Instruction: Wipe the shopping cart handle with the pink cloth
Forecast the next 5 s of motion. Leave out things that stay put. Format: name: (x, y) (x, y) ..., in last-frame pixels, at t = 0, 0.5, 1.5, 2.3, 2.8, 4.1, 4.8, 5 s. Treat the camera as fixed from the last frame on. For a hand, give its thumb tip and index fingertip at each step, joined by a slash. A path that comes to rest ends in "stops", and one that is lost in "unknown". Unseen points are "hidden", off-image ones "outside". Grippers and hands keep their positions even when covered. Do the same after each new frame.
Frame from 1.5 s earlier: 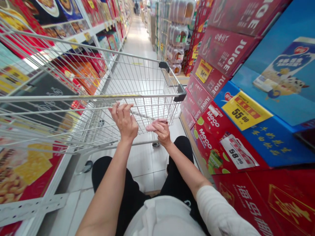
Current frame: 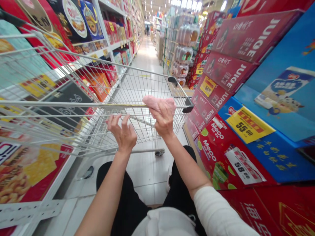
pink cloth: (159, 104) (136, 103) (137, 114) (149, 117) (150, 123) (147, 122) (148, 133) (142, 124)
metal wire shopping cart: (116, 109) (108, 109) (105, 110) (111, 110) stops
left hand: (131, 125)/(129, 115) (127, 130)/(129, 126) (130, 132)/(132, 129) (130, 132)/(131, 129) (129, 132)/(132, 129) (126, 134)/(132, 130) stops
right hand: (157, 114)/(148, 108) (127, 116)/(121, 105) (129, 123)/(123, 116) (146, 124)/(140, 116) (148, 129)/(143, 123) (143, 129)/(138, 124) (148, 139)/(142, 135) (138, 133)/(132, 128)

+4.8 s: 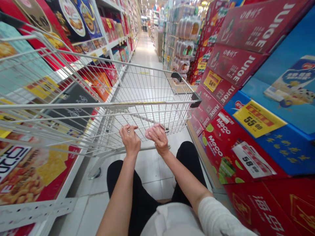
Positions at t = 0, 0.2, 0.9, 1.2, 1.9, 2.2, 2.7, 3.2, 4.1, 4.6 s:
pink cloth: (155, 130) (148, 122) (151, 134) (150, 128) (160, 132) (167, 123) (156, 104) (148, 107) (156, 98) (144, 110)
left hand: (134, 132)/(138, 129) (133, 132)/(137, 129) (133, 134)/(138, 129) (133, 133)/(138, 129) (133, 134)/(138, 129) (133, 134)/(137, 130) (135, 133)/(138, 130) (142, 137)/(144, 131) (134, 136)/(132, 130) (132, 136)/(131, 130)
right hand: (155, 137)/(149, 133) (144, 131)/(139, 127) (149, 140)/(144, 138) (147, 138)/(141, 136) (158, 138)/(153, 135) (164, 132)/(161, 128) (151, 117)/(144, 110) (142, 109)/(137, 103) (152, 104)/(146, 98) (138, 120)/(133, 116)

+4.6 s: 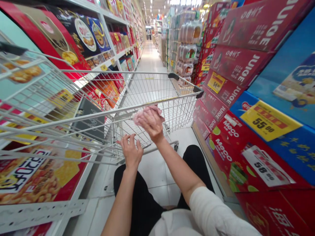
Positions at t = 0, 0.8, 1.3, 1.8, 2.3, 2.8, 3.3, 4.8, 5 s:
pink cloth: (147, 115) (156, 125) (146, 119) (149, 110) (155, 107) (153, 114) (151, 122) (148, 102) (133, 96)
metal wire shopping cart: (128, 114) (128, 112) (128, 104) (127, 104) (127, 103) (127, 104) (127, 103) (122, 106) (119, 106)
left hand: (137, 141)/(136, 135) (138, 141)/(137, 133) (134, 132)/(134, 124) (134, 131)/(133, 122) (134, 132)/(134, 122) (134, 132)/(134, 122) (134, 132)/(134, 122) (131, 132)/(130, 122) (118, 127)/(113, 117)
right hand: (141, 125)/(137, 121) (154, 129)/(151, 125) (142, 125)/(140, 121) (146, 116)/(142, 112) (154, 113)/(149, 109) (153, 120)/(148, 116) (150, 127)/(147, 123) (145, 109)/(140, 105) (129, 105)/(121, 100)

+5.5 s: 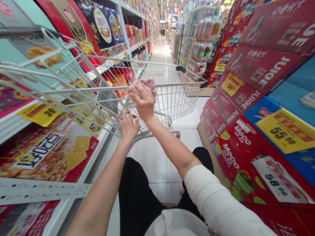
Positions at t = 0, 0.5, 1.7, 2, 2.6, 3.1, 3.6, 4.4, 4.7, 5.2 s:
pink cloth: (142, 89) (147, 85) (156, 109) (153, 112) (152, 118) (155, 119) (155, 120) (153, 120) (155, 125) (154, 129)
metal wire shopping cart: (132, 96) (132, 91) (130, 100) (131, 99) (133, 98) (134, 98) (136, 99) (136, 101) (136, 103) (134, 104)
left hand: (136, 119)/(137, 116) (139, 103)/(137, 93) (134, 120)/(133, 105) (138, 125)/(140, 117) (138, 126)/(142, 120) (142, 128)/(141, 117) (139, 123)/(142, 122) (139, 126)/(143, 125) (141, 129)/(144, 127) (140, 129)/(143, 128)
right hand: (133, 96)/(130, 93) (148, 84)/(147, 86) (153, 113)/(148, 111) (150, 117)/(145, 114) (150, 121)/(146, 119) (152, 122)/(149, 119) (151, 125)/(147, 122) (150, 127)/(147, 124) (151, 131)/(148, 128) (151, 134)/(148, 131)

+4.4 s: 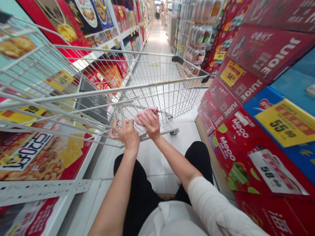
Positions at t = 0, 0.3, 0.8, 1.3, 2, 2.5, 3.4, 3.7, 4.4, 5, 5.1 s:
pink cloth: (147, 115) (148, 121) (148, 124) (152, 129) (144, 118) (128, 109) (101, 98) (130, 91) (110, 106) (102, 102) (104, 104)
metal wire shopping cart: (126, 96) (125, 97) (124, 98) (126, 99) (122, 100) (114, 103) (107, 105) (102, 106) (95, 107) stops
left hand: (131, 123)/(136, 122) (133, 126)/(136, 123) (132, 126)/(136, 124) (134, 125)/(136, 123) (133, 127)/(137, 123) (103, 129)/(89, 123) (101, 127)/(73, 121) (100, 129)/(76, 122) (88, 126)/(69, 117) (86, 125)/(70, 115) (87, 126)/(71, 114)
right hand: (144, 123)/(140, 120) (145, 127)/(141, 124) (145, 130)/(142, 127) (149, 132)/(146, 130) (142, 126)/(139, 124) (126, 118)/(119, 114) (90, 104)/(83, 91) (120, 94)/(118, 86) (105, 119)/(93, 113) (98, 117)/(88, 109) (100, 118)/(90, 111)

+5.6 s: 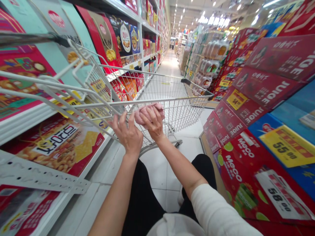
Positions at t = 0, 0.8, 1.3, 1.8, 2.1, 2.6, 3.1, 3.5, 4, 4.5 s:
pink cloth: (149, 113) (149, 121) (154, 120) (160, 117) (161, 126) (157, 136) (153, 134) (162, 128) (154, 140) (138, 135)
metal wire shopping cart: (137, 107) (140, 107) (142, 106) stops
left hand: (132, 125)/(133, 113) (135, 122)/(137, 111) (134, 124)/(138, 112) (139, 132)/(137, 120) (141, 135)/(139, 125) (141, 138)/(140, 129) (141, 138)/(141, 130) (141, 138)/(142, 131) (141, 136)/(140, 129) (115, 132)/(95, 129)
right hand: (144, 120)/(140, 116) (144, 126)/(141, 123) (150, 126)/(146, 122) (155, 123)/(154, 119) (157, 129)/(154, 126) (151, 139)/(148, 137) (148, 138)/(146, 137) (158, 134)/(156, 132) (153, 142)/(153, 135) (136, 140)/(134, 136)

